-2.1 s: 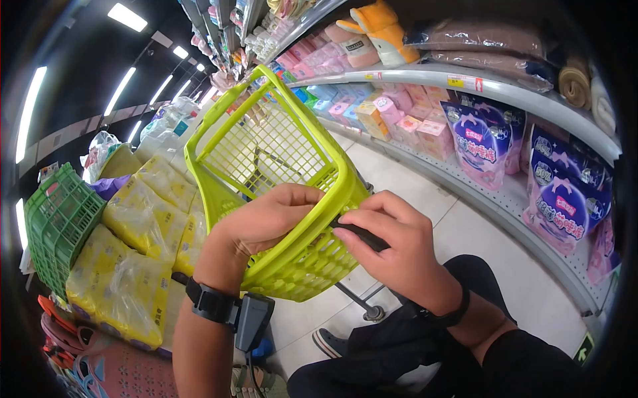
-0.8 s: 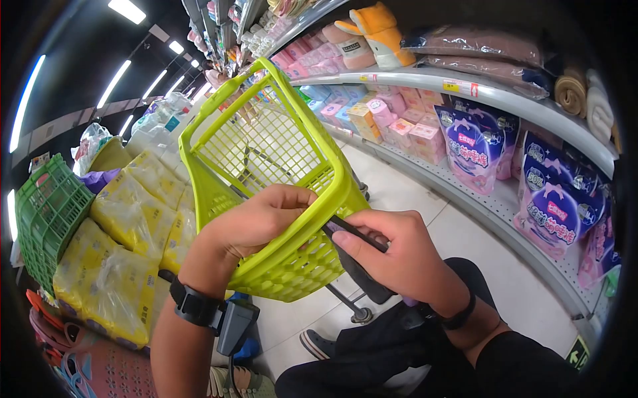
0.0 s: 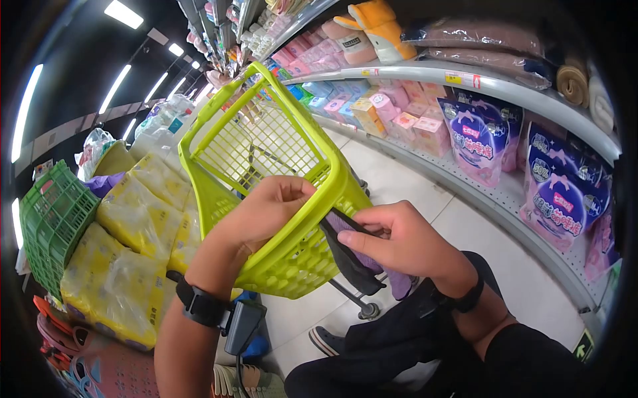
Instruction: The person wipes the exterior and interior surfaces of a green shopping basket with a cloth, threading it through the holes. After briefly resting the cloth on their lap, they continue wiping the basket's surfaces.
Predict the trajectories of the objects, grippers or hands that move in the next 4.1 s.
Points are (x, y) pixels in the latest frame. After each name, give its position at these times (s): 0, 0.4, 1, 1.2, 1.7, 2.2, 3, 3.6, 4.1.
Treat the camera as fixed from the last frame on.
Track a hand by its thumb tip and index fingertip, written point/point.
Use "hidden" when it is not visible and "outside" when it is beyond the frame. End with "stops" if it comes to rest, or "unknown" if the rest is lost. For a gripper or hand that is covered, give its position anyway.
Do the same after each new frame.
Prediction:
gray and purple cloth: (359, 253) (365, 222) (370, 227) (371, 217) (398, 201) (381, 197) (321, 236) (322, 247) (320, 238)
lime green wheeled shopping basket: (271, 179) (276, 185) (270, 192) (271, 187) (277, 181) (270, 183) (256, 216) (247, 211) (255, 186)
left hand: (319, 200)/(324, 205) (320, 155)/(317, 163) (296, 169)/(295, 172) (295, 169)/(294, 172) (295, 161)/(295, 167) (281, 211)/(271, 216) (249, 270)/(220, 250) (204, 245)/(211, 237) (290, 220)/(305, 218)
right hand: (344, 241)/(344, 236) (346, 221)/(357, 219) (354, 228)/(354, 237) (374, 229)/(373, 237) (396, 194)/(379, 194) (383, 173)/(359, 181) (308, 225)/(300, 221) (322, 248)/(301, 232) (321, 240)/(314, 230)

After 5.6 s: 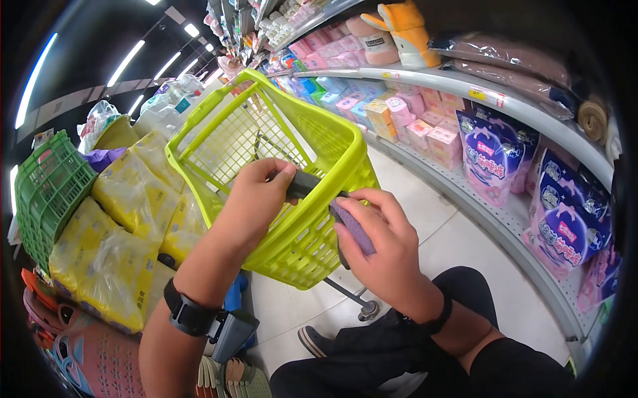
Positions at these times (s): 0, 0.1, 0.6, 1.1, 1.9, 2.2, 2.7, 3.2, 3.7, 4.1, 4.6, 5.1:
gray and purple cloth: (347, 221) (350, 219) (372, 229) (419, 228) (369, 222) (372, 218) (364, 240) (333, 289) (348, 297) (347, 304) (346, 304) (336, 307)
left hand: (295, 166)/(300, 174) (302, 162)/(307, 170) (304, 172)/(313, 185) (282, 166)/(284, 174) (294, 190)/(303, 192) (310, 224)/(313, 192) (261, 285)/(249, 274) (308, 298)/(289, 283) outside outside outside outside
right hand: (338, 232)/(344, 202) (344, 227)/(344, 201) (371, 222)/(360, 217) (431, 201)/(413, 201) (381, 214)/(374, 178) (384, 216)/(371, 187) (375, 235)/(357, 230) (344, 276)/(338, 279) (341, 289)/(331, 296) (341, 292)/(330, 299) (334, 295)/(322, 300) (321, 299)/(307, 302)

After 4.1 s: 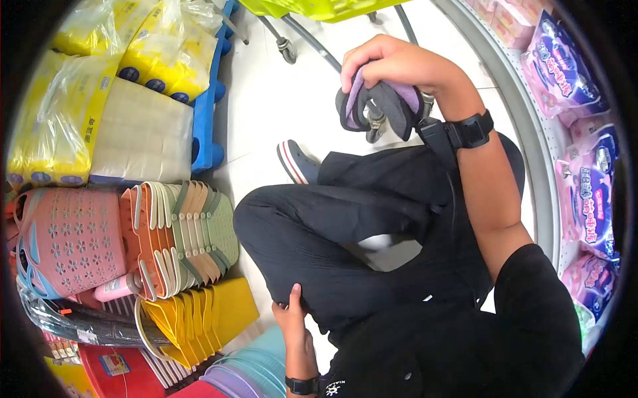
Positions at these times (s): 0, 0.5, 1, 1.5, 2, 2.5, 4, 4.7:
gray and purple cloth: (377, 105) (372, 106) (360, 105) (305, 140) (326, 123) (328, 124) (393, 39) (417, 29)
left hand: (298, 286)/(288, 288) (315, 296)/(303, 301) (304, 287)/(297, 294) (299, 285)/(299, 290) (296, 279)/(296, 285) (294, 279)/(294, 281) (362, 32)/(357, 7) unknown
right hand: (373, 84)/(351, 91) (359, 88)/(337, 92) (341, 84)/(315, 87) (279, 120)/(260, 129) (309, 103)/(291, 110) (307, 102)/(287, 110) (390, 66)/outside (377, 8)/outside

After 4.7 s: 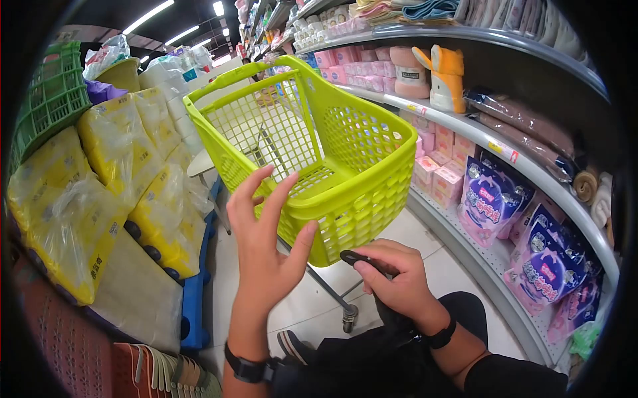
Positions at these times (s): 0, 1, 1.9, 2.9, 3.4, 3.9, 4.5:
gray and purple cloth: (381, 279) (376, 253) (397, 256) (376, 270) (362, 278) (362, 275) (355, 274)
lime green wheeled shopping basket: (309, 159) (316, 154) (331, 154) (331, 169) (309, 173) (322, 175) (331, 179)
left hand: (297, 224)/(285, 179) (329, 205)/(332, 169) (340, 247)/(347, 243) (354, 213)/(352, 198) (324, 243)/(335, 232) (338, 215)/(334, 201) (316, 149)/(315, 158)
right hand: (358, 268)/(353, 253) (370, 232)/(376, 219) (379, 268)/(382, 249) (372, 274)/(377, 251) (365, 282)/(359, 270) (356, 275)/(357, 255) (367, 277)/(364, 269)

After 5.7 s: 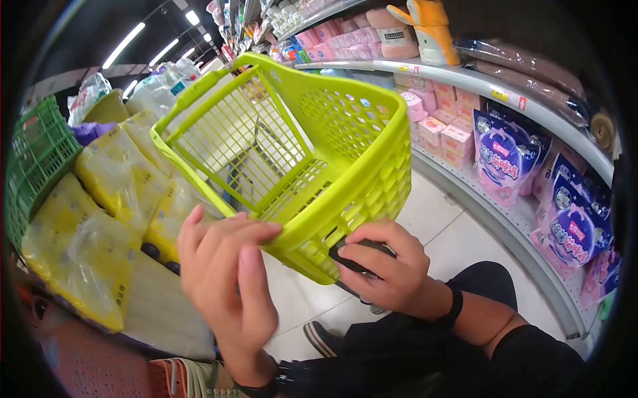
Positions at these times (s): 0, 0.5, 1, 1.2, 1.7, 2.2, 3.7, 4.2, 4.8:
gray and purple cloth: (359, 259) (369, 245) (363, 257) (363, 259) (365, 256) (370, 251) (413, 265) (414, 219) (426, 211)
lime green wheeled shopping basket: (294, 167) (309, 140) (311, 149) (310, 152) (308, 155) (303, 156) (312, 160) (300, 160) (299, 161)
left hand: (261, 240)/(265, 221) (328, 228)/(338, 226) (317, 194)/(316, 189) (307, 180)/(309, 174) (292, 161)/(280, 167) (302, 176)/(296, 176) (335, 191)/(336, 193) (264, 146)/(281, 157) (294, 151)/(286, 180)
right hand: (342, 261)/(344, 250) (352, 247)/(360, 232) (345, 262)/(355, 237) (347, 271)/(360, 243) (359, 258)/(360, 237) (359, 261)/(352, 242) (403, 250)/(397, 254) (420, 209)/(394, 189) (406, 224)/(419, 204)

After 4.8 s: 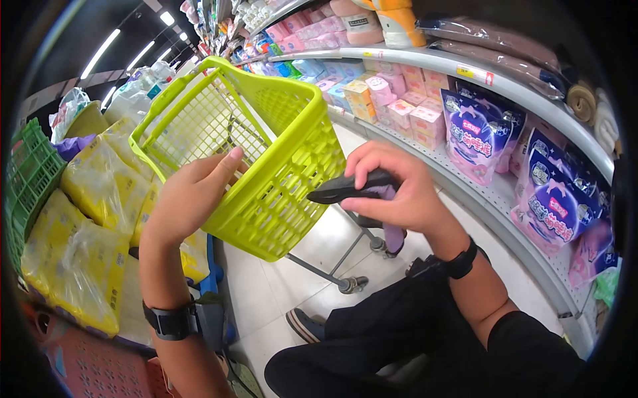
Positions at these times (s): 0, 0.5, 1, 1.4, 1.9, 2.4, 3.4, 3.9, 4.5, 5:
gray and purple cloth: (369, 194) (331, 199) (334, 191) (324, 193) (325, 209) (325, 213) (339, 223) (398, 199) (310, 220) (304, 230)
lime green wheeled shopping basket: (245, 157) (250, 148) (266, 144) (264, 144) (263, 145) (254, 153) (248, 159) stops
left hand: (237, 149)/(239, 176) (245, 164)/(247, 180) (274, 178)/(286, 166) (294, 185)/(301, 186) (298, 190)/(298, 194) (278, 213)/(288, 201) (283, 208)/(291, 200) (276, 197)/(281, 190) (276, 192)/(281, 200) (273, 207)/(281, 203)
right hand: (350, 208)/(360, 187) (323, 209)/(326, 192) (326, 212)/(321, 190) (327, 216)/(310, 196) (321, 214)/(316, 193) (317, 222)/(317, 196) (329, 223)/(315, 212) (387, 187)/(375, 183) (325, 233)/(315, 226) (316, 242)/(305, 221)

